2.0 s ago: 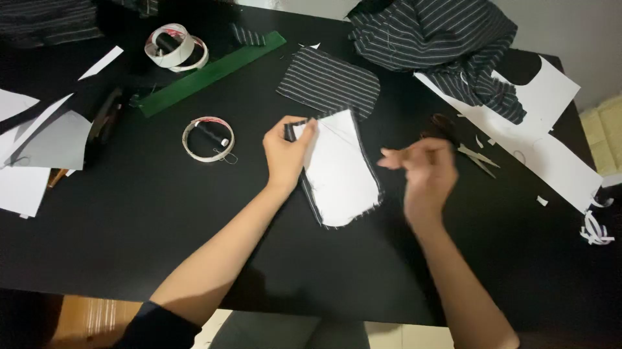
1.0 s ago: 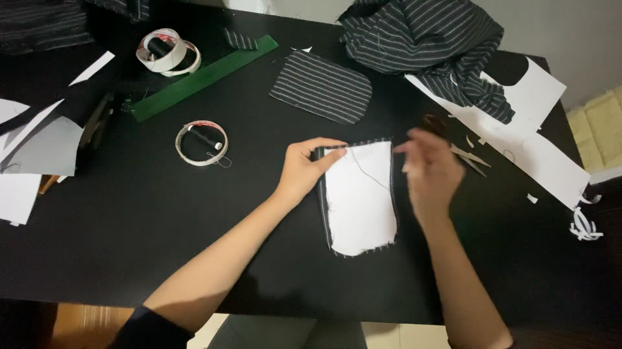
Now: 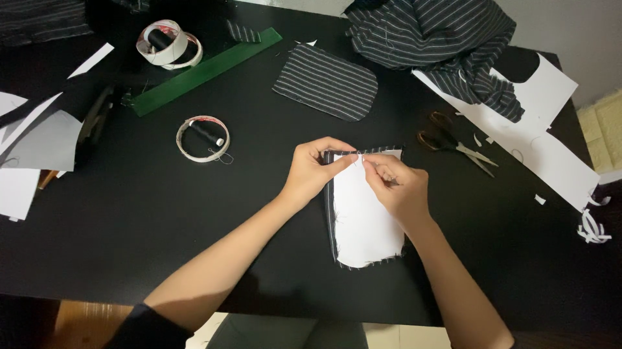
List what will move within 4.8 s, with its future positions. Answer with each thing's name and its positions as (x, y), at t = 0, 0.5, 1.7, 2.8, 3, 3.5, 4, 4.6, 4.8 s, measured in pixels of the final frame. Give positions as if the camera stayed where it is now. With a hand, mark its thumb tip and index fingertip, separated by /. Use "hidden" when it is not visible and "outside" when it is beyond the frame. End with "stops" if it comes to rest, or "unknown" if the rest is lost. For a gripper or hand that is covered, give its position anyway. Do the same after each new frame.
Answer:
pinstriped fabric piece with white backing: (365, 207) (370, 210) (347, 180) (357, 216) (350, 208) (350, 209) (347, 217) stops
sewing needle with black thread: (363, 157) (363, 162) (416, 136) hidden hidden hidden (370, 158) (369, 163) (369, 165)
left hand: (356, 157)/(356, 145) (359, 169)/(365, 164) (329, 130)/(328, 124) (355, 163)/(359, 158) (350, 153)/(351, 151) (348, 154)/(352, 151) (361, 163)/(364, 163) stops
right hand: (366, 165)/(364, 161) (370, 165)/(364, 168) (435, 135)/(425, 125) (532, 159)/(525, 153) (563, 173)/(555, 177) (527, 140)/(527, 139) (374, 165)/(375, 156) (374, 161)/(374, 163) (374, 162)/(374, 163)

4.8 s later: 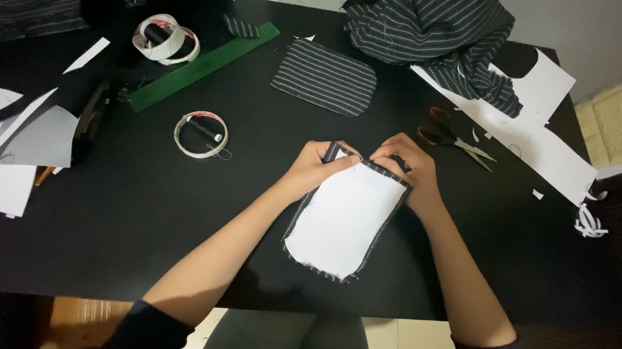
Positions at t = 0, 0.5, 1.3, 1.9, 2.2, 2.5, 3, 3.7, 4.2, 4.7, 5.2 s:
pinstriped fabric piece with white backing: (346, 212) (346, 213) (342, 217) (345, 219) (343, 218) (346, 207) (342, 181) (336, 169) (364, 199) stops
sewing needle with black thread: (368, 159) (368, 160) hidden hidden (371, 159) (360, 149) (375, 142) (377, 144) (378, 145) (359, 149) (359, 148)
left hand: (360, 157)/(363, 159) (362, 159)/(364, 161) (361, 163)/(364, 165) (363, 169)/(365, 167) (366, 169)/(365, 167) (355, 154)/(354, 153) (333, 129)/(331, 128) (311, 118)/(313, 122) (353, 148)/(352, 137) (351, 148)/(351, 140) (350, 150)/(349, 141)
right hand: (373, 156)/(373, 158) (372, 157)/(372, 159) (368, 161)/(368, 164) (368, 160)/(370, 159) (381, 151)/(383, 141) (365, 159)/(363, 153) (422, 159)/(403, 150) (578, 155)/(573, 169) (384, 156)/(386, 152) (364, 158)/(363, 151) (364, 159)/(362, 153)

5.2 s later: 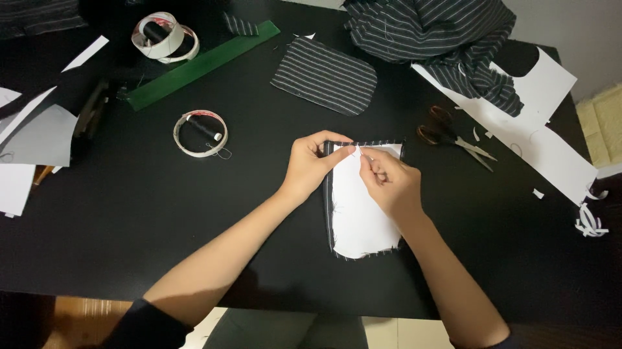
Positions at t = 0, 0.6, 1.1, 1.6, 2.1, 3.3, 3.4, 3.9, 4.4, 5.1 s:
pinstriped fabric piece with white backing: (364, 200) (369, 201) (367, 197) (358, 185) (335, 159) (347, 211) (345, 208) (346, 204) (345, 211) (345, 212)
sewing needle with black thread: (359, 148) (361, 151) (359, 151) (356, 144) (400, 128) hidden hidden hidden (368, 151) (365, 156)
left hand: (350, 150)/(349, 141) (356, 158)/(360, 149) (351, 151)/(354, 143) (339, 137)/(342, 129) (309, 110)/(306, 106) (358, 155)/(360, 150) (357, 154)/(360, 152) (349, 150)/(352, 149) (360, 158)/(362, 157) (358, 157)/(363, 156)
right hand: (364, 159)/(362, 153) (369, 160)/(364, 155) (367, 156)/(366, 165) (369, 156)/(363, 153) (426, 142)/(414, 126) (489, 139)/(482, 138) (507, 144)/(501, 140) (550, 148)/(550, 153) (370, 154)/(374, 147) (367, 159)/(370, 154)

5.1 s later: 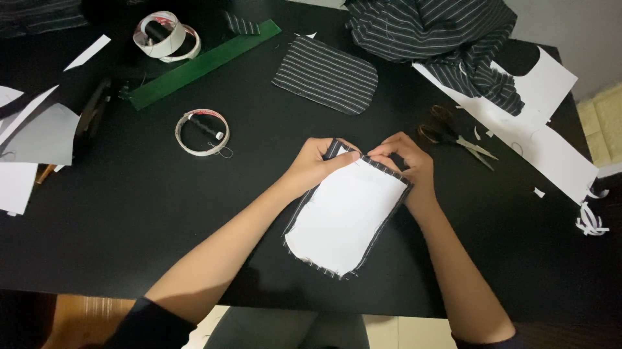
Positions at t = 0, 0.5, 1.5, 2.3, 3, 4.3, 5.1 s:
pinstriped fabric piece with white backing: (346, 209) (344, 212) (345, 215) (351, 209) (347, 187) (370, 202) (375, 200)
left hand: (360, 155)/(365, 154) (359, 161)/(363, 160) (364, 164)/(365, 162) (359, 157)/(355, 156) (336, 134)/(334, 137) (358, 150)/(357, 140) (358, 160)/(363, 154)
right hand: (368, 157)/(372, 152) (364, 157)/(366, 159) (368, 162)/(371, 162) (358, 157)/(359, 151) (503, 130)/(497, 133) (371, 159)/(370, 155) (370, 156)/(367, 153)

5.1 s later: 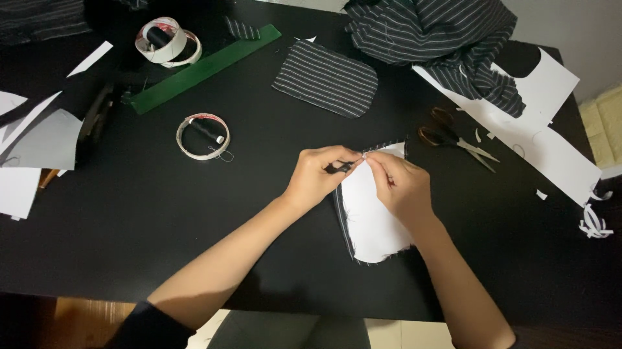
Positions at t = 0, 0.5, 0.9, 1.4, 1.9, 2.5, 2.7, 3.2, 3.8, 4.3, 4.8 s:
pinstriped fabric piece with white backing: (374, 204) (371, 201) (379, 211) (323, 147) (349, 208) (348, 214) (352, 207) (350, 200) (356, 215) (352, 220) (352, 220)
sewing needle with black thread: (364, 155) (363, 155) (361, 154) (359, 153) (382, 145) hidden hidden hidden hidden (367, 161) (367, 163)
left hand: (357, 164)/(362, 158) (352, 154)/(355, 146) (362, 166)/(365, 159) (285, 106)/(288, 104) (347, 148)/(348, 144) (357, 158)/(358, 156) (350, 148)/(352, 145) (345, 143)/(349, 144) (360, 158)/(363, 154) (361, 162)/(366, 160) (361, 163)/(366, 163)
right hand: (369, 160)/(366, 157) (370, 157)/(371, 165) (369, 160)/(373, 171) (363, 165)/(357, 154) (395, 144)/(385, 140) (407, 144)/(396, 148) (491, 135)/(486, 138) (549, 168)/(547, 161) (405, 142)/(407, 134) (372, 162)/(372, 162) (370, 163)/(372, 163)

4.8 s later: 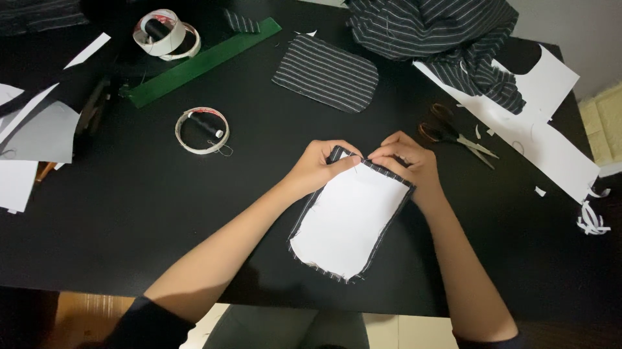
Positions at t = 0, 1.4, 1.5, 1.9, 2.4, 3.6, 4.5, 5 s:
pinstriped fabric piece with white backing: (351, 214) (343, 219) (345, 215) (349, 207) (352, 191) (361, 182) (367, 197) (372, 198)
sewing needle with black thread: (366, 157) hidden hidden (362, 151) (377, 139) (372, 148) (364, 147) (365, 148)
left hand: (360, 157)/(365, 157) (365, 172)/(362, 173) (359, 162)/(355, 162) (353, 152)/(350, 154) (344, 138)/(339, 140) (345, 137)/(344, 126) (352, 150)/(354, 140) (358, 154)/(362, 145)
right hand: (370, 158)/(371, 157) (369, 167)/(371, 172) (379, 156)/(379, 156) (368, 149)/(364, 149) (390, 152)/(395, 166) (373, 152)/(371, 160) (373, 156)/(367, 152) (371, 156)/(366, 155)

